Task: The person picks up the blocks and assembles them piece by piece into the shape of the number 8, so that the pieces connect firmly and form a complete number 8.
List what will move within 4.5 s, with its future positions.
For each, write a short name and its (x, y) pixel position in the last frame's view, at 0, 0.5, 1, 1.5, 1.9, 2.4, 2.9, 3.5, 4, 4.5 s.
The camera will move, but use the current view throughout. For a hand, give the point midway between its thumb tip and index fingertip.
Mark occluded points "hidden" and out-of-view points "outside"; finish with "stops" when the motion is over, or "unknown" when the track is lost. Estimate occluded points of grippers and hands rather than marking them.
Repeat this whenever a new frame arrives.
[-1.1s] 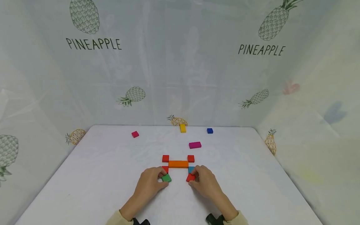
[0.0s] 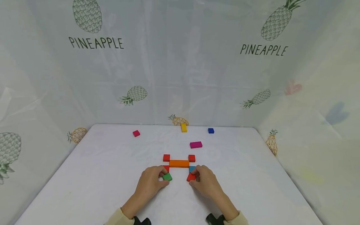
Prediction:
right hand: (191, 182) (191, 182) (191, 182) (191, 182) (191, 182) (191, 183) (191, 183) (191, 182) (194, 180) (203, 158)

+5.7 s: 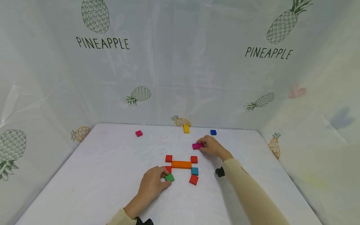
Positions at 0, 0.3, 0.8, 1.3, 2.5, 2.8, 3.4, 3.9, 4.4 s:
magenta rectangular block: (198, 146) (198, 147) (197, 148) (194, 155) (182, 179) (182, 182) (181, 184) stops
right hand: (199, 148) (199, 148) (198, 150) (194, 158) (182, 183) (182, 186) (181, 188) stops

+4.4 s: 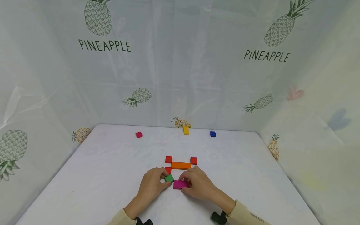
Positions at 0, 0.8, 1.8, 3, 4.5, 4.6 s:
right hand: (181, 190) (181, 189) (181, 186) (209, 142) (214, 136) (214, 137)

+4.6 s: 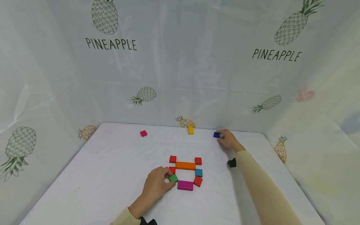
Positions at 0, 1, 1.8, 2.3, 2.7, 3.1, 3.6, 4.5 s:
dark blue square block: (217, 135) (211, 141) (198, 149) (197, 152) stops
right hand: (219, 137) (213, 143) (199, 151) (197, 154) stops

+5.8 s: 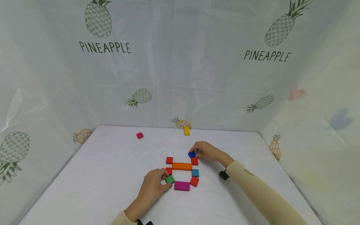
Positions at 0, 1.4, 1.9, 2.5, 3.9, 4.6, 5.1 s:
pinkish-red square block: (140, 136) (140, 136) (140, 136) (140, 136) (145, 138) (164, 146) (172, 151)
left hand: (171, 185) (154, 166) (140, 146) (139, 137) (144, 140) (165, 148) (173, 153)

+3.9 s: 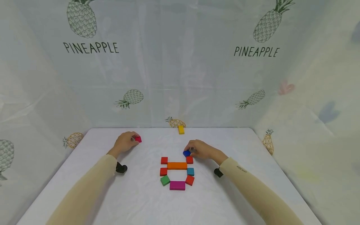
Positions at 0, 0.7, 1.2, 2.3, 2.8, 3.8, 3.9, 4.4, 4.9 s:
pinkish-red square block: (138, 139) (158, 146) (166, 151) stops
left hand: (137, 141) (158, 148) (167, 153) stops

